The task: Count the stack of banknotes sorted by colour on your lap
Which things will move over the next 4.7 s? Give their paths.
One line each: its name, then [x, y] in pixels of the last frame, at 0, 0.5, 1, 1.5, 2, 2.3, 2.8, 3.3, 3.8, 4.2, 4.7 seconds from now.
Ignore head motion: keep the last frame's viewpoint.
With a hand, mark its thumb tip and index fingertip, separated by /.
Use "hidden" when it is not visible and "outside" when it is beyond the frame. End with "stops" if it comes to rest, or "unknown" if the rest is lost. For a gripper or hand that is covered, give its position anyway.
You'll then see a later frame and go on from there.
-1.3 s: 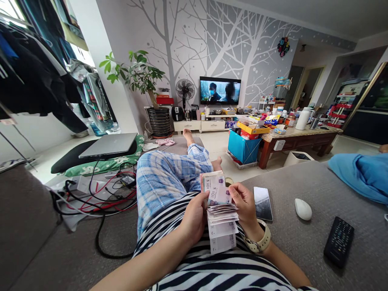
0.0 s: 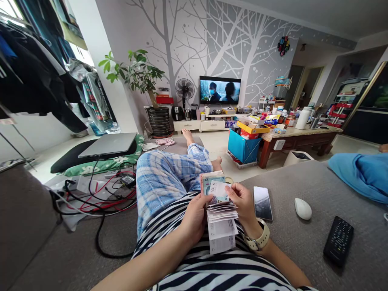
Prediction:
left hand: [215, 196]/[216, 191] [210, 192]/[215, 188] [209, 192]/[215, 190] [210, 192]/[215, 190] [210, 191]/[216, 190] [209, 188]/[214, 186] [214, 196]/[216, 191] [209, 192]/[216, 188] stops

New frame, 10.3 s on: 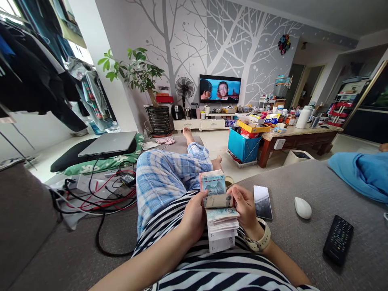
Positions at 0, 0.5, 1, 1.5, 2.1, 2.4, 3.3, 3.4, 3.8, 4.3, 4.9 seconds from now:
right hand: [234, 187]/[228, 201] [224, 190]/[231, 198] [229, 184]/[232, 191] [231, 184]/[234, 196] [230, 185]/[231, 196] [231, 185]/[231, 197] [232, 186]/[231, 198] [232, 187]/[232, 198] [233, 186]/[232, 199] [232, 187]/[230, 200] [229, 185]/[232, 198]

